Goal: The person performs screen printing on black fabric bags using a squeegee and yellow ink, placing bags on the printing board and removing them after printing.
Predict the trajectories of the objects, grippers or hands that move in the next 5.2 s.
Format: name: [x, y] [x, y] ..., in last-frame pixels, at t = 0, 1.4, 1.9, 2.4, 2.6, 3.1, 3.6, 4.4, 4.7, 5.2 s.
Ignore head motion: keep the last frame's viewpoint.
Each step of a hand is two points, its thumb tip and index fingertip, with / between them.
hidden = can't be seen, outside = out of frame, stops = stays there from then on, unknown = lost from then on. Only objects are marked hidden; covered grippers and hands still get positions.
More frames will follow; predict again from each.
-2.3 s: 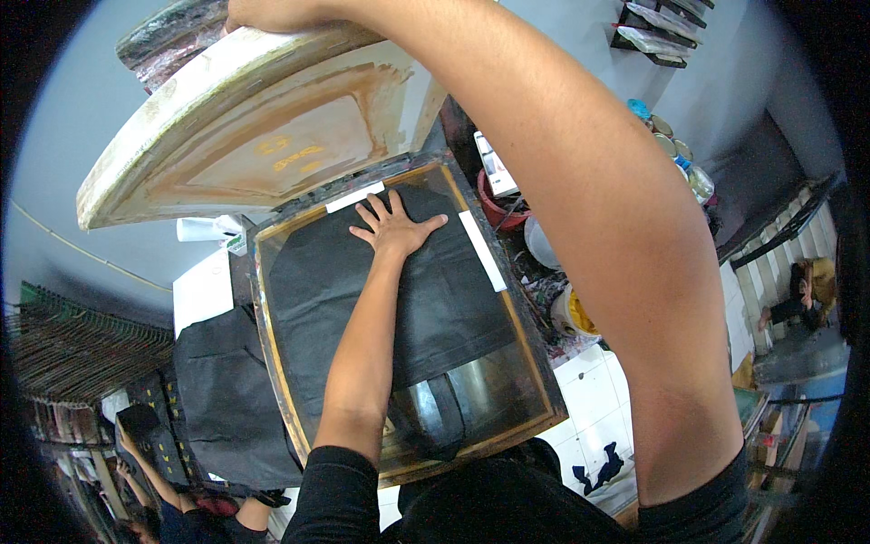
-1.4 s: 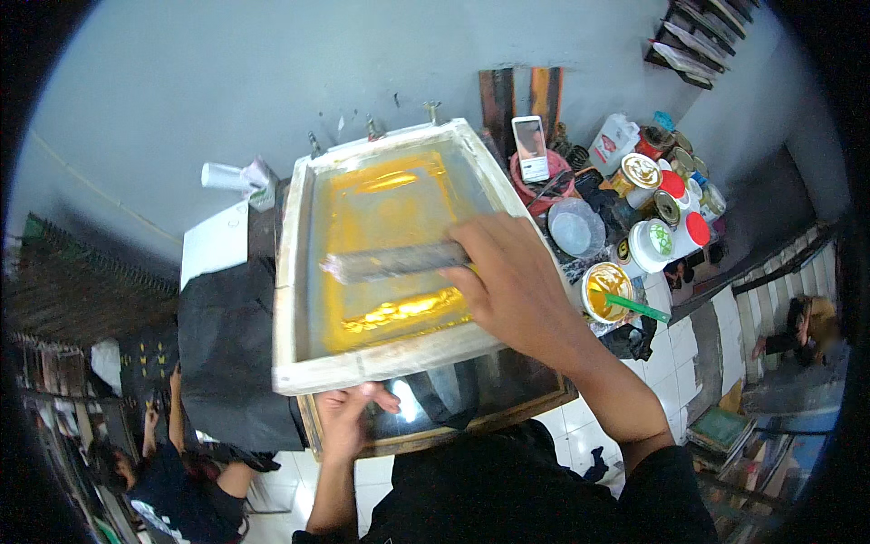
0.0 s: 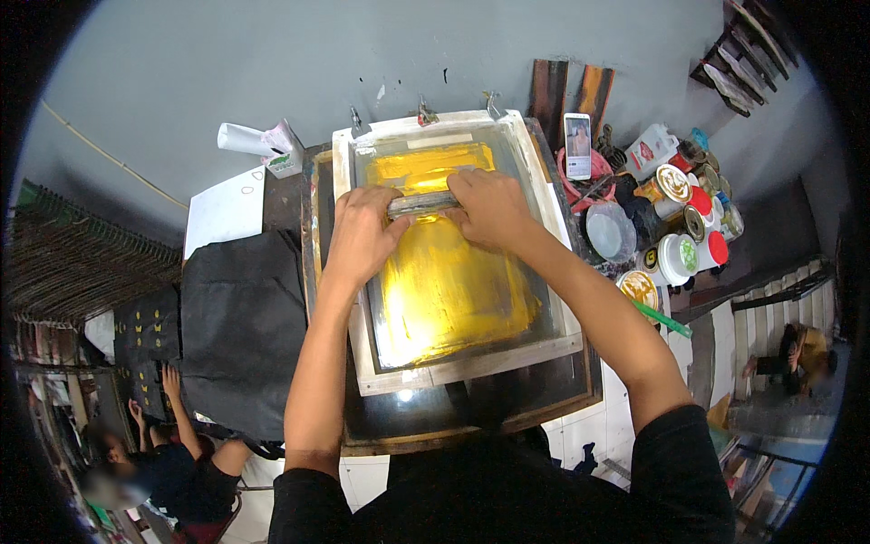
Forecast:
wooden screen printing frame: [449, 248] [483, 106] [461, 41] [425, 36] [441, 36] [448, 32] [460, 41] [473, 39] [476, 43] [489, 59]
ink-stained squeegee: [427, 204] outside outside outside outside outside outside stops
black fabric bag: [462, 394] [459, 258] [330, 284] [204, 336] [224, 338] stops
black fabric bag: [242, 333] [242, 333] [242, 333] [242, 333] [242, 333] [279, 312] [390, 318] [455, 256] [455, 253] [472, 395]
left hand: [403, 216]/[399, 194] [361, 307]/[293, 275] [211, 333]/[210, 332] [155, 348]/[138, 339] [304, 349]/[281, 324] [297, 362]/[288, 351] [434, 335]/[437, 292] [524, 202]/[476, 152] [526, 199]/[474, 150] [517, 150]/[466, 117]
right hand: [447, 214]/[458, 193] outside outside outside outside outside outside outside outside outside

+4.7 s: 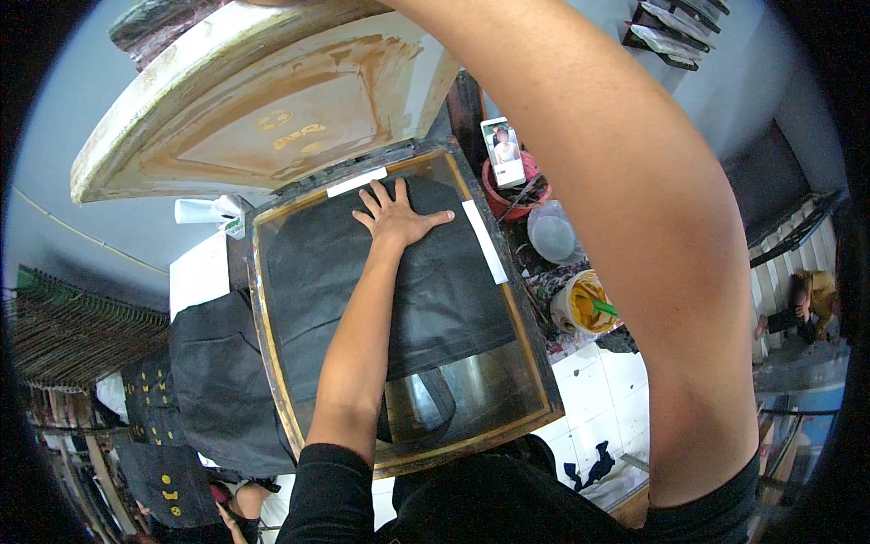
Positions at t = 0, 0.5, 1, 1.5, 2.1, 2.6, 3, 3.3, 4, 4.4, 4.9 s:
wooden screen printing frame: [276, 117] [259, 143] [373, 278] [376, 281] [377, 285] [365, 285] [365, 285] [365, 285] [298, 153] [296, 112] [298, 111]
ink-stained squeegee: [174, 24] [160, 46] [368, 353] [377, 369] [339, 210] [344, 259] [376, 369] [387, 376] [192, 87] [178, 75] [166, 65]
black fabric bag: [389, 288] [406, 426] [406, 426] [406, 426] [406, 426] [406, 426] [406, 426] [406, 426] [373, 292] [233, 394] [183, 459]
left hand: [452, 220]/[397, 181] [407, 180]/[363, 157] [356, 420]/[362, 429] [367, 422]/[370, 434] [354, 440]/[373, 435] [325, 276]/[314, 257] [361, 384]/[349, 366] [366, 419]/[313, 379] [301, 370]/[264, 358] [179, 445]/[170, 446] [287, 403]/[268, 385]
right hand: outside [235, 3]/outside [396, 351]/[394, 340] [404, 371]/[400, 360] [354, 207]/[358, 186] [367, 264]/[374, 244] [409, 366]/[411, 350] [421, 377]/[412, 369] [252, 40]/[274, 18] outside outside

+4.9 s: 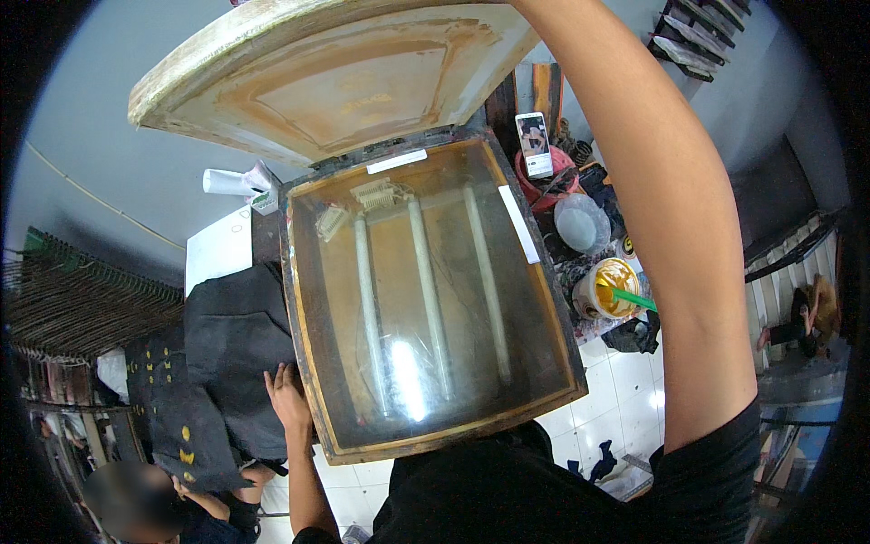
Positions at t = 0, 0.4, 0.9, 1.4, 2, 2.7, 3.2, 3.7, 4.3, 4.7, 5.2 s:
wooden screen printing frame: [353, 84] [350, 79] [350, 84] [347, 87] [354, 81] [413, 222] [409, 254] stops
ink-stained squeegee: [254, 8] [241, 2] [238, 4] outside outside [363, 186] [408, 320] [399, 280] [380, 189] [377, 224] [397, 320]
black fabric bag: [238, 351] [240, 360] [378, 321] [413, 280] [421, 265] [449, 396] stops
left hand: [305, 381]/[286, 362] [287, 388]/[280, 389] [436, 354]/[428, 313] [474, 216]/[423, 177] [483, 199]/[426, 163] [294, 349]/[323, 330] [387, 394]/[392, 405] [390, 401]/[396, 413] [379, 424]/[398, 424] [361, 235]/[354, 216] [389, 337]/[380, 318]
right hand: outside outside outside outside outside [415, 202]/[415, 166] [448, 316]/[442, 305] [431, 276]/[422, 266] [398, 192]/[401, 175] [398, 232]/[403, 211] [426, 322]/[432, 307]

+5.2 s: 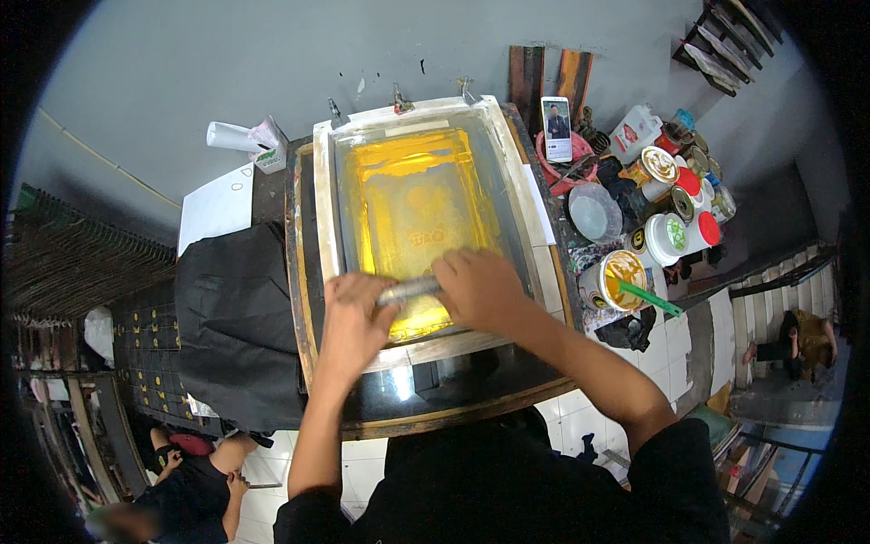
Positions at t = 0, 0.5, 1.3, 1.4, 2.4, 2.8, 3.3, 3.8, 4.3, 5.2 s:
wooden screen printing frame: [424, 226] [424, 226] [379, 40] [377, 38] [376, 31] [372, 28] [381, 26] [384, 27] [385, 29] [424, 202]
ink-stained squeegee: [411, 290] [425, 326] hidden hidden hidden hidden outside outside outside [411, 165]
black fabric bag: [455, 373] [455, 373] [361, 276] [325, 294] [160, 412] [160, 412] [160, 412] hidden hidden hidden
black fabric bag: [238, 326] [238, 326] [238, 326] [238, 326] [251, 303] [411, 257] [435, 250] [437, 241] [433, 238] [456, 373]
left hand: [401, 307]/[393, 286] [380, 371]/[322, 333] [247, 353]/[242, 349] [221, 365]/[216, 362] [260, 334]/[263, 327] [470, 278]/[456, 233] [491, 226]/[470, 188] [504, 183]/[456, 140] [507, 180]/[455, 134] [337, 334]/[358, 311]
right hand: [440, 294]/[448, 278] [466, 328]/[464, 316] outside outside outside outside outside outside outside [470, 184]/[478, 146]

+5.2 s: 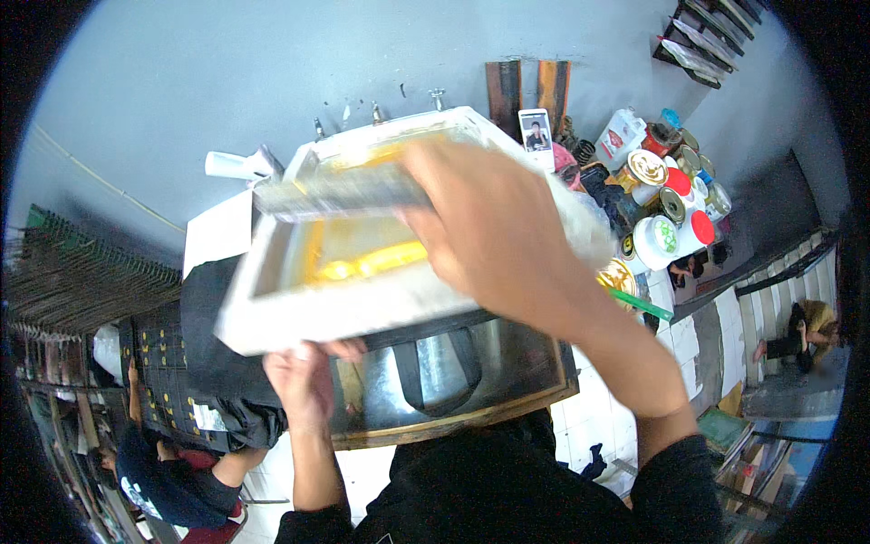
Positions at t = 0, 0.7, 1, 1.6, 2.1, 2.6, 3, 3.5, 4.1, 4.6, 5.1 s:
wooden screen printing frame: [387, 224] [414, 248] [414, 253] [407, 248] [407, 248] [391, 211] [361, 82] [379, 70] [368, 74] [355, 76] [349, 73]
ink-stained squeegee: [356, 194] [385, 209] [385, 173] [384, 232] [413, 333] [349, 209] hidden hidden hidden outside outside
black fabric bag: [421, 333] [421, 333] [421, 333] [421, 333] [421, 333] [421, 333] [376, 275] [199, 358] [138, 419] stops
black fabric bag: [224, 360] [224, 360] [224, 360] [224, 360] [224, 360] [224, 360] [224, 360] [224, 360] [257, 334] [402, 293] [424, 259]
left hand: [310, 348]/[332, 328] [385, 388]/[395, 395] [374, 398]/[393, 393] [363, 248]/[355, 227] [388, 376]/[361, 333] [307, 323]/[200, 302] [293, 351]/[280, 347] [214, 367]/[194, 356] [309, 368]/[309, 348] [479, 252]/[457, 218] [484, 191]/[431, 157]
right hand: [413, 206]/[416, 171] [415, 211]/[412, 193] [407, 172]/[402, 150] [408, 241]/[417, 218] [445, 337]/[441, 327] [416, 208]/[400, 166] outside outside outside outside outside

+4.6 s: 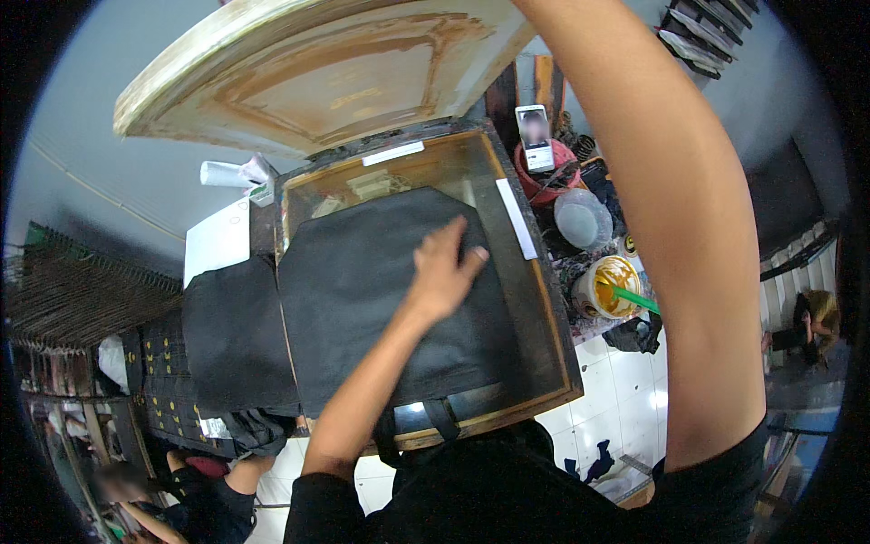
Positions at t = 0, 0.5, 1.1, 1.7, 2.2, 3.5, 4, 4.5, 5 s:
wooden screen printing frame: [340, 82] [333, 79] [314, 85] [401, 250] [405, 253] [396, 258] [367, 235] [353, 93] [352, 81]
ink-stained squeegee: [228, 3] outside outside [405, 320] [374, 192] [406, 339] [338, 234] hidden hidden
black fabric bag: [397, 302] [419, 267] [408, 261] [439, 392] [439, 392] [439, 392] [439, 392] [333, 312] [225, 382]
left hand: [476, 255]/[452, 221] [480, 192]/[425, 159] [463, 170]/[410, 144] [378, 389]/[388, 394] [382, 396]/[392, 399] [388, 382]/[360, 340] [317, 338]/[213, 309] [241, 367]/[239, 368] [279, 362]/[257, 345]
right hand: outside outside outside [435, 325]/[436, 298] [400, 193]/[395, 174] [441, 342]/[436, 323] [411, 246]/[398, 207] outside outside

